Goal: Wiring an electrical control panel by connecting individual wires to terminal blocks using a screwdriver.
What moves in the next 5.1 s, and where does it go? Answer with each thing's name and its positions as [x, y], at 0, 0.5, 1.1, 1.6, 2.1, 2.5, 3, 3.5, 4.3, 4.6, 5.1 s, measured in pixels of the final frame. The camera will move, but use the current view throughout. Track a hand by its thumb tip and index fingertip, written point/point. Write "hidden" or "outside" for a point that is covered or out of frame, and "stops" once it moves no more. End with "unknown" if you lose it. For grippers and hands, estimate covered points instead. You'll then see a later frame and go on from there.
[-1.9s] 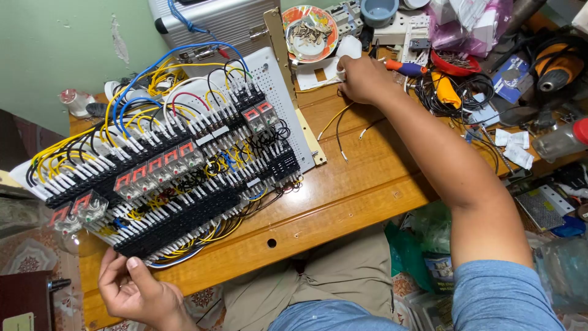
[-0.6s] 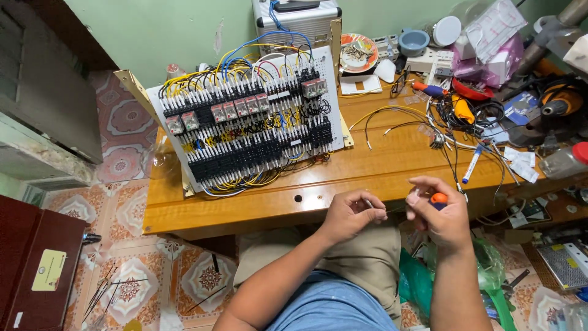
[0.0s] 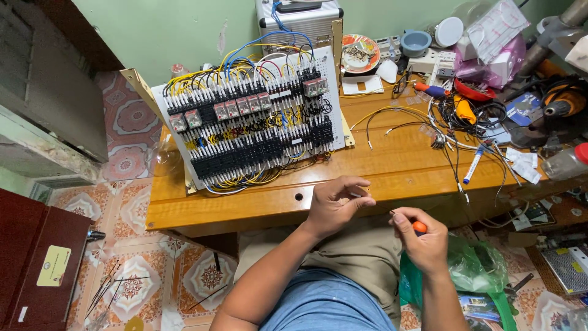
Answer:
orange and blue screwdriver: [419, 228] [422, 199] [435, 198] [432, 202] [428, 198] [434, 198] [449, 190] [454, 195] [434, 189] [428, 187] [426, 186]
short black wire with white sleeves: [379, 204] [387, 181] [402, 185] [402, 186] [399, 187] [403, 184] [406, 177] [406, 180] [397, 180] stops
left hand: [374, 202]/[367, 185] [374, 176]/[377, 164] [396, 183]/[391, 178] [398, 182]/[388, 183] [399, 189]/[389, 186] [399, 187]/[388, 184] [388, 178]/[386, 176] [391, 179]/[384, 175] [393, 180]/[391, 177] [389, 176]/[388, 174] [390, 180]/[388, 179]
right hand: [397, 214]/[393, 213] [406, 187]/[407, 189] [416, 191]/[419, 191] [412, 194]/[414, 194] [407, 189]/[410, 189] [414, 188]/[417, 186] [430, 181]/[429, 179] [431, 186]/[434, 185] [409, 182]/[410, 178] [402, 181]/[405, 176] [400, 179]/[402, 176]

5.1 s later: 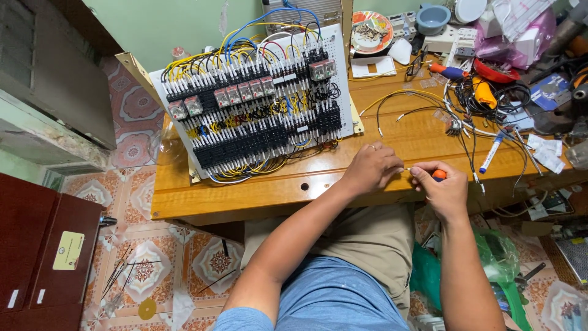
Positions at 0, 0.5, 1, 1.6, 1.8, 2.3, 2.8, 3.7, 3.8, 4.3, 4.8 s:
right hand: [412, 168]/[414, 165] [414, 167]/[414, 162] [417, 169]/[422, 160] [414, 170]/[417, 163] [414, 170]/[418, 163] [411, 171]/[415, 163] [413, 173]/[415, 164] [411, 174]/[413, 166] [411, 173]/[413, 166] [412, 172]/[415, 165] [427, 164]/[430, 159]

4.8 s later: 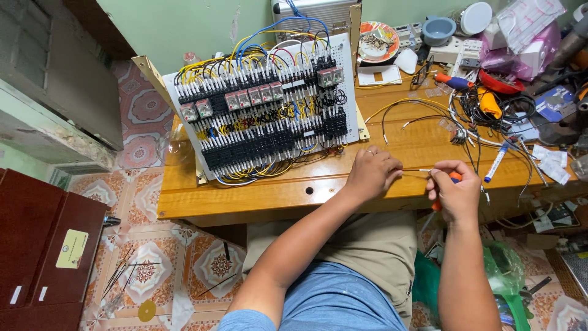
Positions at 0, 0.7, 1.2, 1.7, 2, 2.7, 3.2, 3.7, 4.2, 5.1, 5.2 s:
orange and blue screwdriver: [447, 190] [486, 229] hidden hidden hidden hidden hidden hidden hidden [485, 113] [500, 104]
long black wire: [429, 105] [429, 105] [429, 105] [429, 105] [429, 105] [429, 105] [429, 105] [429, 105] [434, 108] [447, 112] [463, 102]
right hand: [432, 171]/[435, 166] [479, 197]/[483, 196] [416, 172]/[417, 165] [416, 176]/[418, 176] [418, 174]/[415, 174] [451, 134]/[455, 128] [441, 111]/[440, 107] [432, 114]/[435, 108] [439, 124]/[439, 120] [473, 121]/[473, 118] [489, 112]/[484, 112]

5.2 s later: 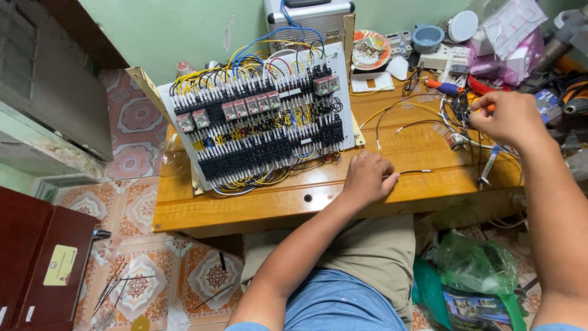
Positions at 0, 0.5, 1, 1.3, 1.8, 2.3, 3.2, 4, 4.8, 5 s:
orange and blue screwdriver: [490, 109] [568, 77] [547, 131] [556, 126] hidden hidden hidden hidden [513, 91] [505, 88]
long black wire: [455, 108] [515, 56] [452, 118] [441, 139] [418, 159] [432, 159] [468, 90] [444, 83] [430, 76] [430, 76]
left hand: [397, 176]/[389, 174] [395, 169]/[391, 150] [379, 159]/[380, 141] [352, 179]/[360, 176] [326, 176]/[333, 165] [339, 183]/[339, 178] [373, 89]/[377, 89] [360, 89]/[363, 92] [376, 61]/[390, 53] [387, 53]/[392, 50]
right hand: [480, 116]/[475, 116] [528, 74]/[536, 66] [495, 123]/[501, 118] [513, 120]/[515, 113] [482, 150]/[485, 144] [496, 145]/[510, 146] [545, 98]/[547, 95] [496, 91]/[507, 85] [491, 86]/[497, 84] [483, 82]/[488, 82]

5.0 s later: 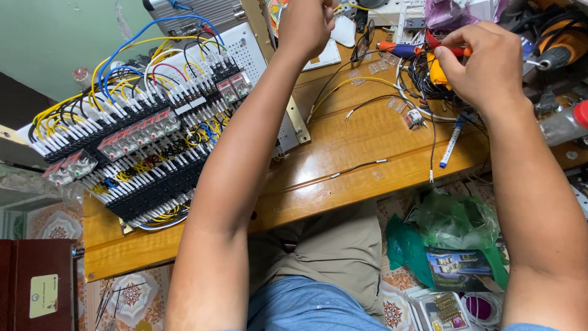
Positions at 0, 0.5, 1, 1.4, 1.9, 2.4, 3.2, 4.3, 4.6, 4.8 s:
orange and blue screwdriver: [467, 52] [447, 18] hidden hidden hidden hidden [439, 89] [398, 230] [393, 236] [400, 243]
medium black wire with white sleeves: [383, 97] [383, 97] [383, 97] [383, 97] [383, 97] [382, 95] [378, 89] [359, 217] [356, 215] [355, 210]
yellow wire with white sleeves: [358, 78] [358, 78] [358, 78] [358, 78] [354, 75] [360, 62] [346, 75] stops
second yellow wire: [354, 6] [400, 7] [383, 41] [365, 63] [373, 61] [378, 51] [354, 60] stops
left hand: [322, 22]/[326, 18] [384, 11]/[379, 30] [308, 81]/[315, 71] [305, 89]/[311, 79] [313, 103]/[312, 82] [305, 75]/[312, 72] [330, 85]/[343, 86] [348, 216]/[345, 211] [339, 204]/[336, 201] [333, 193]/[324, 193]
right hand: [439, 47]/[446, 46] [425, 7]/[440, 16] [452, 12]/[461, 6] [413, 49]/[413, 46] [389, 66]/[395, 64] [394, 92]/[392, 87] [403, 102]/[411, 101] [373, 231]/[374, 233] [367, 237]/[369, 242] [371, 244]/[378, 248]

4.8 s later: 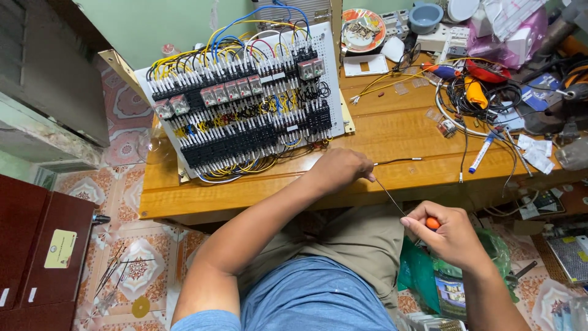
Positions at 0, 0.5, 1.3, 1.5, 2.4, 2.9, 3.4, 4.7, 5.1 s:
orange and blue screwdriver: [432, 223] [477, 245] [546, 288] [539, 291] [521, 283] [466, 224] [410, 169] hidden hidden
short black wire with white sleeves: [397, 160] [397, 160] [404, 148] [400, 152] [424, 145] [431, 141] stops
medium black wire with white sleeves: [390, 195] [418, 204] [499, 233] [491, 229] [479, 228] [433, 177] [382, 158] stops
left hand: [372, 178]/[363, 178] [395, 186]/[389, 182] [396, 154]/[392, 152] [403, 150]/[395, 146] [430, 159]/[427, 140] [399, 120]/[406, 113] [383, 142]/[384, 135] [382, 136]/[384, 130] [383, 132]/[385, 127]
right hand: [404, 223]/[410, 228] [445, 240]/[449, 247] [512, 273]/[514, 277] [505, 276]/[507, 278] [490, 270]/[493, 271] [438, 211]/[440, 213] [393, 164]/[400, 163] [356, 70]/[351, 66] [415, 72]/[416, 73]

